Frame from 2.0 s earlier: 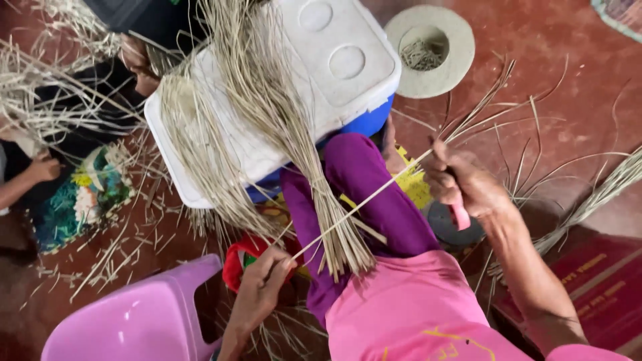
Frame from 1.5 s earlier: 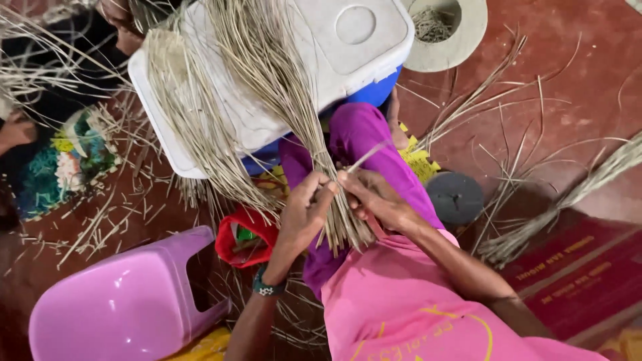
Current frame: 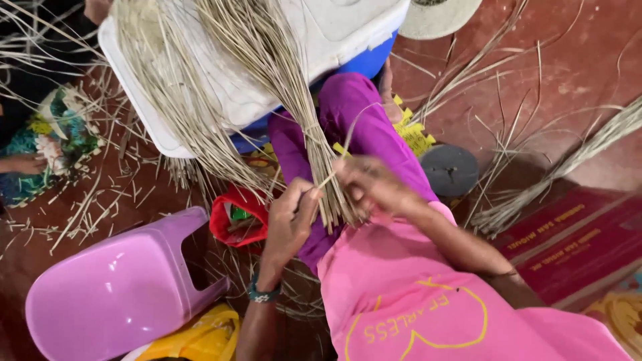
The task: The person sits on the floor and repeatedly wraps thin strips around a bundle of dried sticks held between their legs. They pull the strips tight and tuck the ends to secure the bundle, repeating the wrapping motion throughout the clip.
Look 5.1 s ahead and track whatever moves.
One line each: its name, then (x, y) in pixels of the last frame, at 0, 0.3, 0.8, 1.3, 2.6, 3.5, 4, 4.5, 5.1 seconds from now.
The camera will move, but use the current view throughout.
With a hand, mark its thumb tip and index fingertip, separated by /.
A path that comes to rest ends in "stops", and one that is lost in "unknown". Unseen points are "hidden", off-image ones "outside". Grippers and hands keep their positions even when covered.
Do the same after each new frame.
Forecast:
thin dried straw strip: (344, 152) (355, 167) (351, 131) (379, 124) (386, 122) (419, 109) (347, 109) (351, 112) (360, 112)
small red-handled knife: hidden (422, 176) (357, 204) (365, 193) (405, 167) (428, 144) (372, 168) (367, 181) (366, 200)
left hand: (315, 191)/(320, 199) (272, 226)/(276, 234) (325, 187)/(339, 177) (352, 176)/(353, 176) (373, 153)/(383, 158) (395, 192)/(405, 189) (349, 151)/(352, 141) (353, 159)/(352, 158) (362, 156)/(361, 154)
right hand: (335, 167)/(344, 188) (396, 129)/(403, 156) (335, 204)/(348, 207) (335, 189)/(343, 189) (381, 145)/(377, 144) (419, 116)/(413, 120) (350, 168)/(348, 158) (343, 175)/(347, 185) (349, 186)/(350, 201)

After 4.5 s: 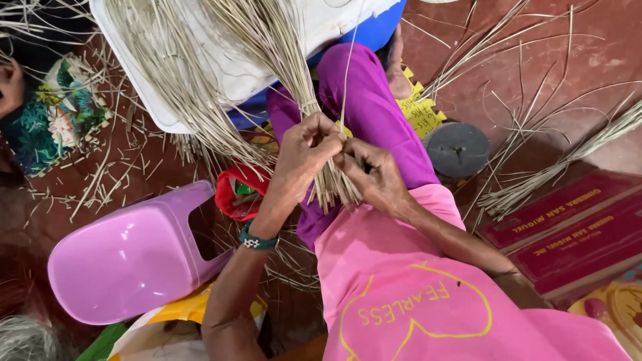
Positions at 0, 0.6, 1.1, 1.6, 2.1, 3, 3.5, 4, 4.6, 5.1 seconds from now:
thin dried straw strip: (345, 90) (354, 90) (363, 87) (368, 88) (371, 98) (372, 122) (393, 116) (385, 122) (341, 127) (353, 122)
small red-handled knife: (361, 164) (359, 185) (363, 189) (360, 191) (348, 196) (388, 158) (408, 150) (403, 143) (369, 144) (365, 156)
left hand: (346, 141)/(345, 140) (354, 139)/(353, 137) (356, 128)/(360, 126) (363, 115)/(365, 111) (377, 82)/(364, 87) (344, 156)/(347, 155) (351, 188)/(357, 197) (333, 214)/(339, 221) (280, 178)/(258, 160) (324, 157)/(334, 166)
right hand: (336, 157)/(340, 168) (342, 169)/(343, 185) (338, 170)/(345, 193) (336, 172)/(345, 194) (335, 185)/(338, 199) (367, 136)/(355, 137) (388, 131)/(379, 127) (388, 119)/(378, 118) (347, 123)/(340, 122) (342, 139)/(333, 139)

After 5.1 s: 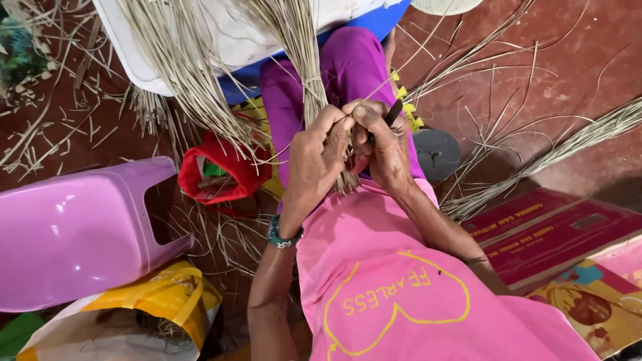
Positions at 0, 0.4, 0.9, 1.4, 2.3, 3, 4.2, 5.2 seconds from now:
thin dried straw strip: (376, 90) (388, 88) (378, 88) (320, 73) (323, 79) (316, 100) (336, 73) (388, 87)
small red-handled knife: (379, 130) (391, 130) (386, 133) (352, 146) (352, 144) (341, 168) (370, 148) (414, 115)
left hand: (343, 122)/(351, 133) (362, 126)/(371, 139) (355, 153)/(362, 161) (316, 123)/(326, 112) (323, 132)/(325, 123) (315, 131)/(312, 129) (332, 94)/(335, 94) (364, 121)/(364, 126)
right hand: (359, 109)/(348, 109) (372, 111)/(361, 108) (371, 108)/(361, 105) (321, 138)/(320, 132) (312, 132)/(313, 128) (316, 159)/(321, 170) (341, 138)/(337, 136) (392, 87)/(392, 97)

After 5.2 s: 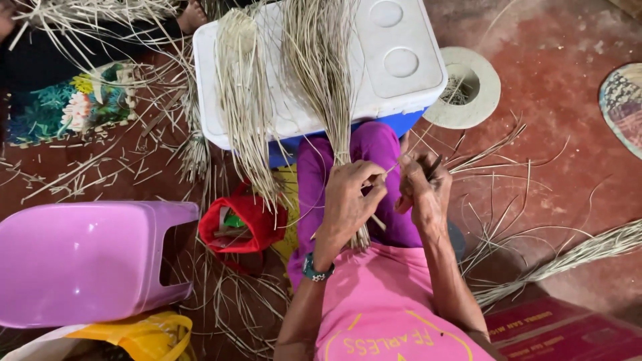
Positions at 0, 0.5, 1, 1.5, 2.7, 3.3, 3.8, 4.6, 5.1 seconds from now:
thin dried straw strip: (403, 158) (387, 154) (390, 152) (384, 158) (356, 156) (370, 183) (369, 177) (367, 185) (353, 174)
small red-handled knife: (421, 183) (400, 188) (398, 188) (400, 185) (366, 229) (358, 230) (358, 223) (390, 214) (424, 200)
left hand: (383, 179)/(383, 182) (369, 175)/(375, 172) (369, 174)/(372, 173) (368, 178)/(375, 178) (326, 184)/(334, 190) (339, 191)/(340, 195) (336, 192)/(339, 193) (303, 205)/(312, 207) (270, 197)/(275, 194)
right hand: (406, 159)/(405, 168) (377, 171)/(378, 170) (379, 171)/(379, 166) (386, 167)/(384, 169) (361, 198)/(353, 199) (354, 195)/(352, 207) (350, 191)/(350, 203) (382, 178)/(379, 193) (421, 153)/(417, 167)

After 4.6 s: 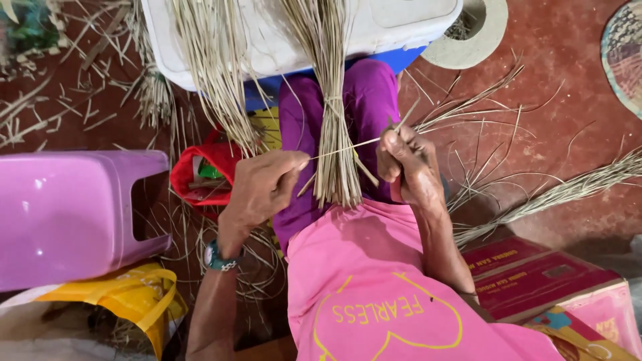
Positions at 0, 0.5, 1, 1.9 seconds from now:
thin dried straw strip: (371, 141) (355, 128) (375, 121) (368, 130)
small red-handled knife: (396, 175) (437, 160) (361, 172) (391, 169)
left hand: (294, 165)/(305, 167) (253, 154)/(259, 151) (336, 153)/(340, 148) (322, 144)/(319, 153)
right hand: (389, 133)/(384, 150) (441, 102)/(433, 120) (354, 133)/(347, 148) (396, 112)/(386, 132)

